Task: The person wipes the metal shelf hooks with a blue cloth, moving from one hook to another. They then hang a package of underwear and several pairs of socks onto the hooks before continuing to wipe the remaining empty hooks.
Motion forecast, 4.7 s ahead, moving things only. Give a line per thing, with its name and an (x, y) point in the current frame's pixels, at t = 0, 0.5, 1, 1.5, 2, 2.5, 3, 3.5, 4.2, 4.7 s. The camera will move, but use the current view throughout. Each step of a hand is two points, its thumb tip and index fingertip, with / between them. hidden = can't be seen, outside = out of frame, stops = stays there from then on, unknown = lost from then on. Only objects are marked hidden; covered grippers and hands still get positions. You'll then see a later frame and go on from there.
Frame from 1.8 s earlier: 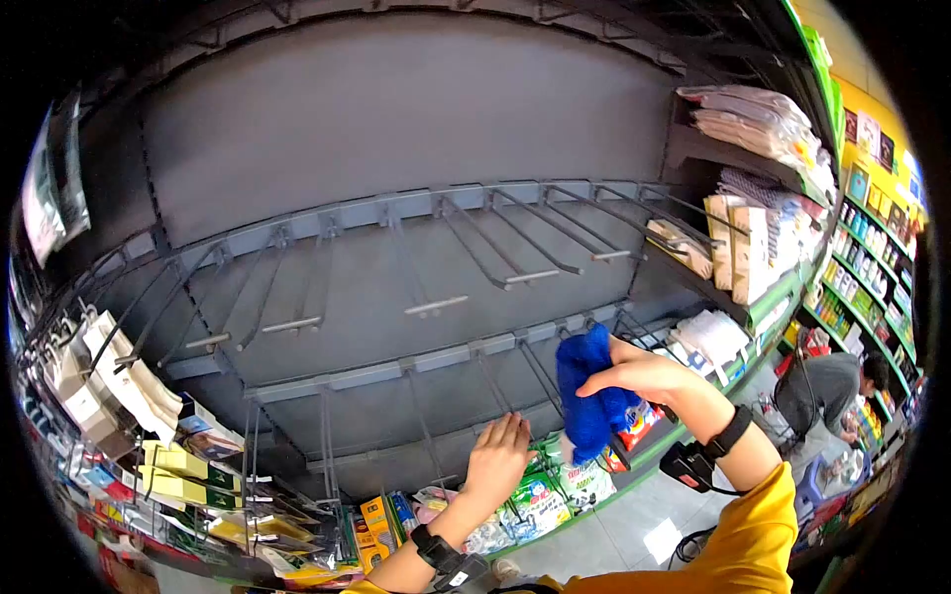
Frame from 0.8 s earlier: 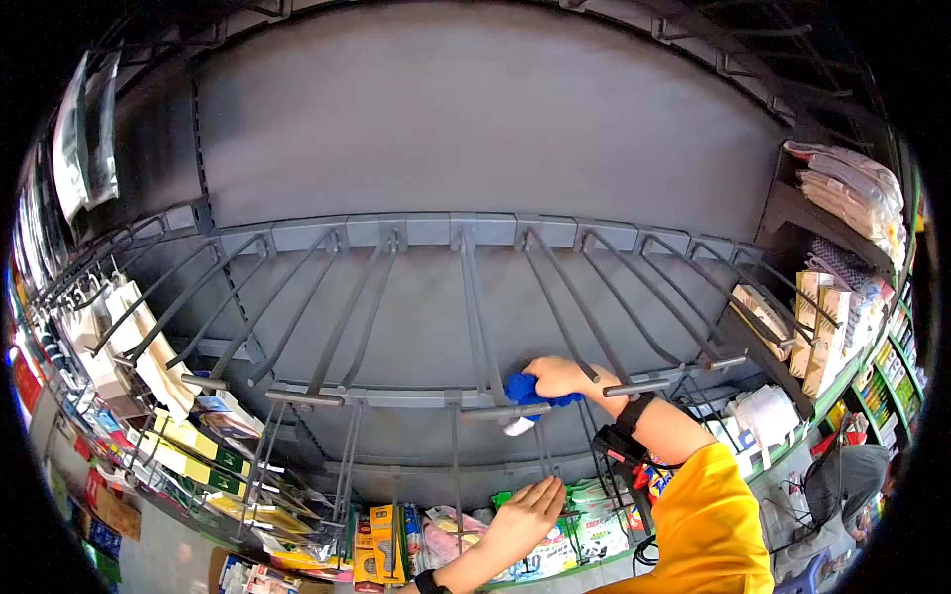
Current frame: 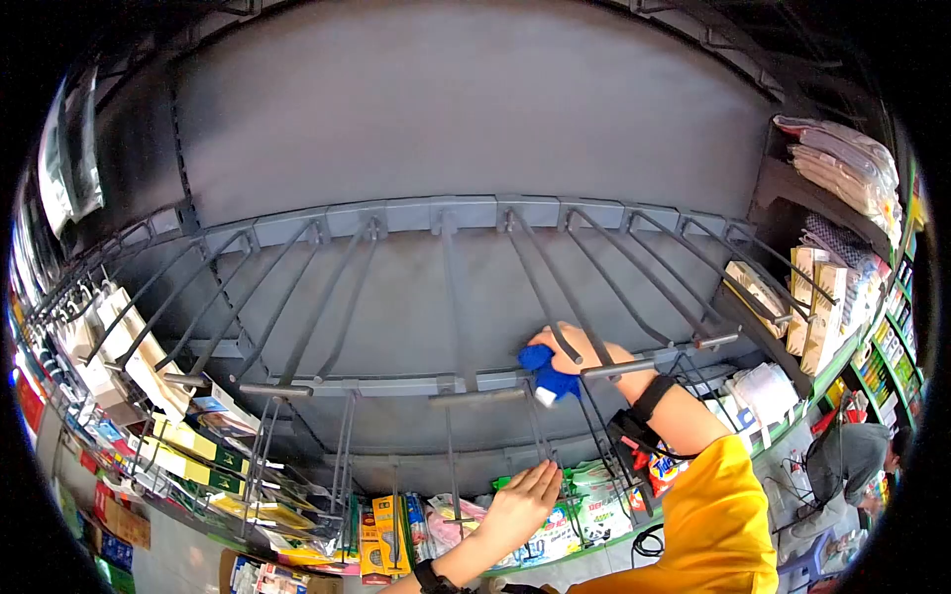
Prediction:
blue cloth: (547, 373) (534, 379) (558, 399) (564, 465) (574, 502) (535, 452) (534, 422) (556, 484) (558, 581) outside
left hand: (545, 496)/(552, 472) (548, 495)/(553, 472) (549, 497)/(555, 471) (554, 501)/(556, 476) (560, 513)/(567, 488) (530, 517)/(557, 489) (532, 515)/(555, 490) (563, 499)/(564, 480) (541, 586)/(550, 558) (477, 592)/(448, 564)
right hand: (540, 361)/(526, 350) (545, 372)/(524, 363) (555, 391)/(550, 378) (576, 467)/(552, 456) (576, 488)/(571, 483) (550, 467)/(538, 442) (542, 420)/(530, 400) (564, 494)/(553, 466) (576, 569)/(564, 563) outside/(493, 579)

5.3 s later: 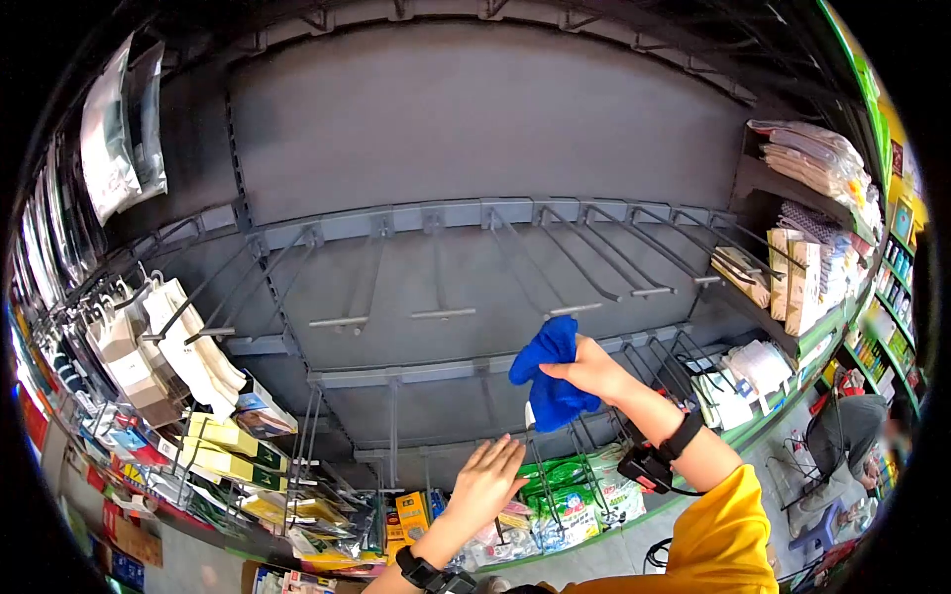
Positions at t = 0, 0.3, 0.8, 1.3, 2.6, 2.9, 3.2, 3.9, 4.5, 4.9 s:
blue cloth: (551, 373) (473, 345) (540, 360) (470, 372) (444, 369) (386, 382) (489, 383) (497, 405) (552, 451) (536, 478)
left hand: (528, 481)/(523, 447) (514, 476)/(519, 449) (521, 477)/(517, 449) (519, 478)/(515, 448) (416, 487)/(403, 440) (415, 489)/(402, 444) (417, 490)/(405, 443) (501, 491)/(498, 461) (508, 493)/(501, 475) (511, 484)/(501, 456)
right hand: (541, 363)/(542, 347) (489, 351)/(476, 339) (541, 354)/(539, 347) (492, 367)/(485, 364) (448, 367)/(446, 363) (407, 379)/(387, 372) (480, 362)/(486, 357) (503, 409)/(498, 402) (568, 464)/(568, 443) (535, 467)/(535, 462)

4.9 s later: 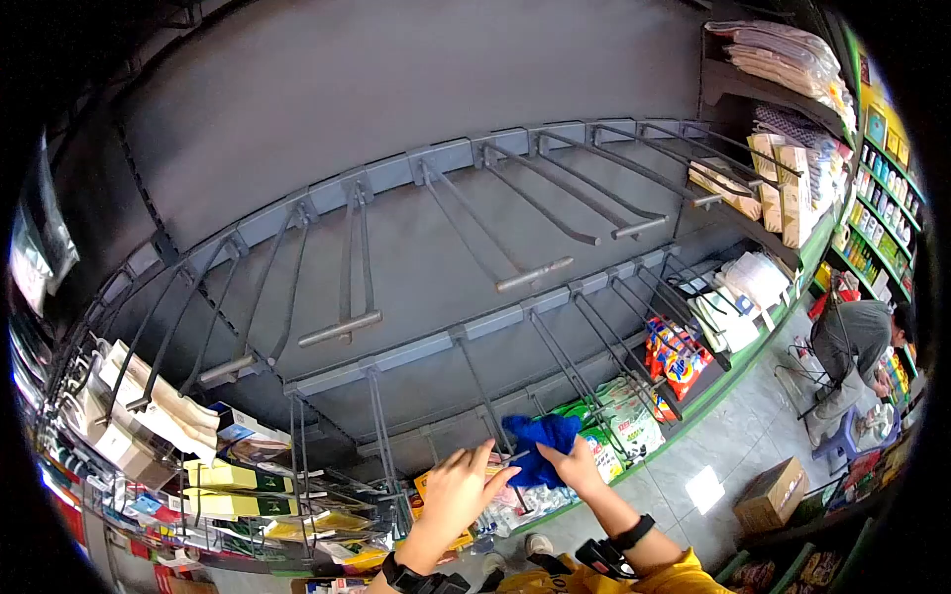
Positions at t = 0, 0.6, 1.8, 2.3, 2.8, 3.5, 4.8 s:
blue cloth: (539, 448) (492, 404) (543, 474) (551, 518) (423, 584) (310, 399) (305, 387)
left hand: (510, 466)/(492, 438) (515, 465)/(515, 447) (522, 462)/(501, 430) (532, 535)/(528, 504) (411, 580)/(398, 561) (392, 508)/(379, 479) (387, 500)/(384, 482)
right hand: (535, 437)/(534, 431) (502, 409)/(487, 368) (555, 466)/(541, 457) (565, 503)/(550, 490) outside/(411, 573) (320, 404)/(310, 365) (321, 381)/(309, 373)

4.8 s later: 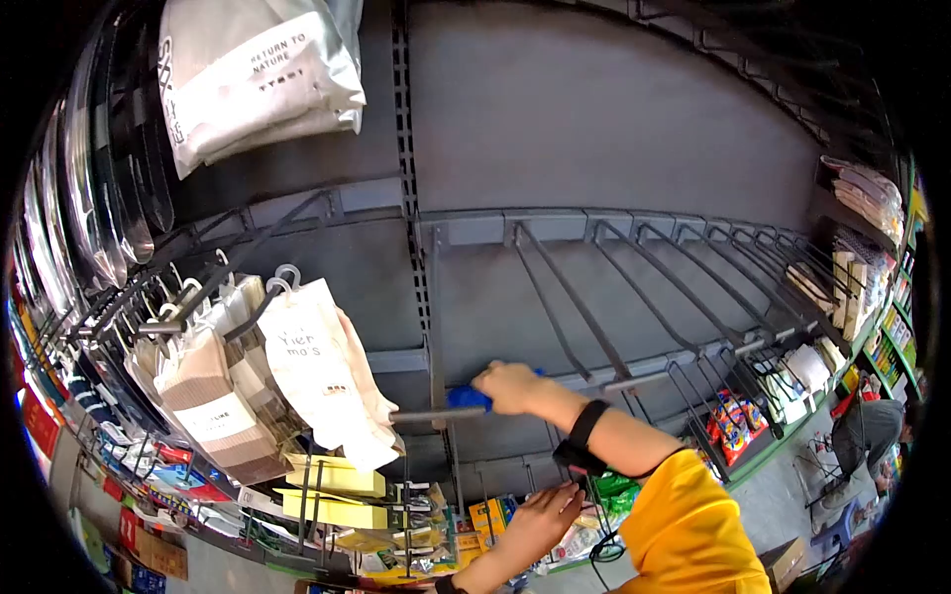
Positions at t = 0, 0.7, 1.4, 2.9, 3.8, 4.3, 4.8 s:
blue cloth: (473, 395) (528, 390) (577, 483) (584, 480) (638, 520) (461, 409) (445, 438)
left hand: (572, 511)/(576, 493) (574, 512)/(578, 493) (578, 511)/(564, 503) (579, 511)/(567, 513) (562, 531)/(551, 525) (475, 530)/(453, 520) (477, 532)/(452, 523)
right hand: (496, 393)/(480, 382) (543, 390)/(532, 377) (594, 487)/(584, 481) (586, 488)/(571, 475) (633, 525)/(644, 506) (484, 412)/(474, 384) (463, 448)/(448, 432)

